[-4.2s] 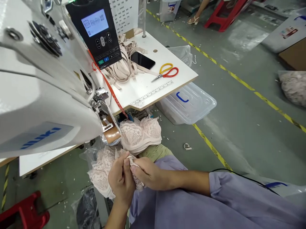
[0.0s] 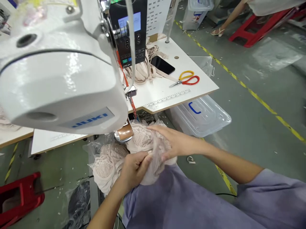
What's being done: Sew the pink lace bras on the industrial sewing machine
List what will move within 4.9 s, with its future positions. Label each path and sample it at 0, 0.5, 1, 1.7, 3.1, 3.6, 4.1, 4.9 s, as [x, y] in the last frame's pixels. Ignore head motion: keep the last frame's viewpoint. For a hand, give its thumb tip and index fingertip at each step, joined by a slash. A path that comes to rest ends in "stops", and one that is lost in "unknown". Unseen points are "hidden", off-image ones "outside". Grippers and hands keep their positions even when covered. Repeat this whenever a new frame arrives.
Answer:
pink lace bra: [154, 158] [132, 142] [132, 142] [136, 140] [128, 142] [138, 141] [131, 136] [134, 133]
left hand: [148, 156]/[145, 167] [114, 133]/[111, 147] [113, 134]/[107, 147] [111, 134]/[104, 146] [115, 134]/[108, 142] [110, 130]/[102, 132] [107, 129]/[97, 131] [105, 132]/[103, 131]
right hand: [160, 162]/[147, 140] [126, 128]/[141, 129] unknown

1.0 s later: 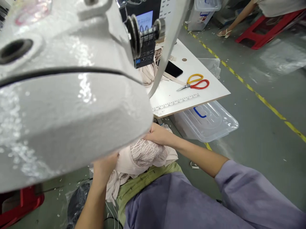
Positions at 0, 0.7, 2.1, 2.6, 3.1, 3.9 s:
pink lace bra: [141, 155] [146, 152] [136, 154] [148, 154] [139, 146] [143, 144]
left hand: [119, 142]/[112, 157] [117, 142]/[109, 157] [122, 143]/[114, 152] [115, 138]/[106, 139] [113, 137]/[101, 138] [110, 141]/[108, 139]

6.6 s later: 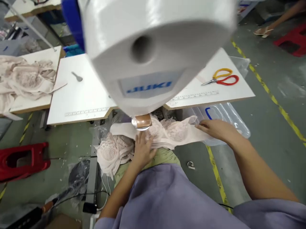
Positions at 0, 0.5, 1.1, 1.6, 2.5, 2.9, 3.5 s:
pink lace bra: [163, 132] [173, 125] [173, 125] [173, 125] hidden hidden hidden
pink lace bra: [114, 154] [114, 148] [160, 161] [176, 151] [173, 127] [155, 134] [157, 128]
left hand: [151, 146]/[151, 136] [112, 154]/[112, 161] [137, 147]/[140, 149] [156, 141]/[152, 152] unknown
right hand: [192, 124]/[198, 127] [145, 137]/[148, 122] [165, 185]/[176, 178] [187, 160]/[190, 156] [151, 109]/[167, 116] [155, 119]/[147, 117] [167, 136]/[164, 139]

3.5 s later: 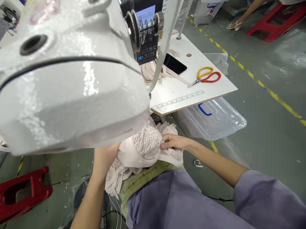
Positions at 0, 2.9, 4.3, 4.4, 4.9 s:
pink lace bra: [146, 146] [147, 135] [141, 152] [141, 151] [142, 147]
right hand: [161, 148]/[160, 151] [162, 122]/[159, 122] unknown

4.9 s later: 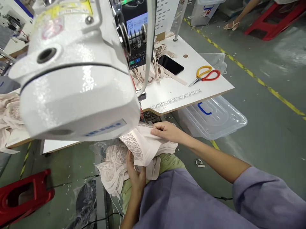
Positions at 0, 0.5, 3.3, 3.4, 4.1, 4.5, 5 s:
pink lace bra: [141, 145] [151, 147] hidden hidden hidden hidden hidden
pink lace bra: [113, 167] [113, 167] [143, 146] [143, 145] [146, 145] [154, 146] [143, 152]
left hand: [142, 162]/[129, 152] [119, 167]/[123, 154] [120, 139]/[116, 148] [120, 138]/[115, 148] [118, 136]/[110, 147] [132, 152]/[131, 144] [134, 147]/[127, 156]
right hand: [149, 132]/[161, 134] [167, 130]/[178, 133] [134, 129]/[138, 129] [136, 130]/[137, 128] [162, 145]/[160, 149] [172, 145]/[169, 152] [147, 142]/[153, 147]

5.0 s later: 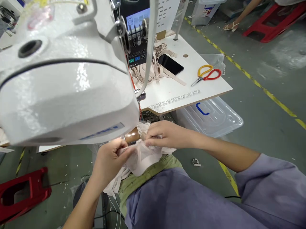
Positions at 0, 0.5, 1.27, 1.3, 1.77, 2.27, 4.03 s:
pink lace bra: [141, 155] [135, 145] [134, 143] [134, 143] [133, 143] [140, 138] [137, 145]
left hand: [132, 148]/[125, 157] [122, 133]/[113, 140] unknown
right hand: [145, 143]/[151, 148] [135, 131]/[138, 130] unknown

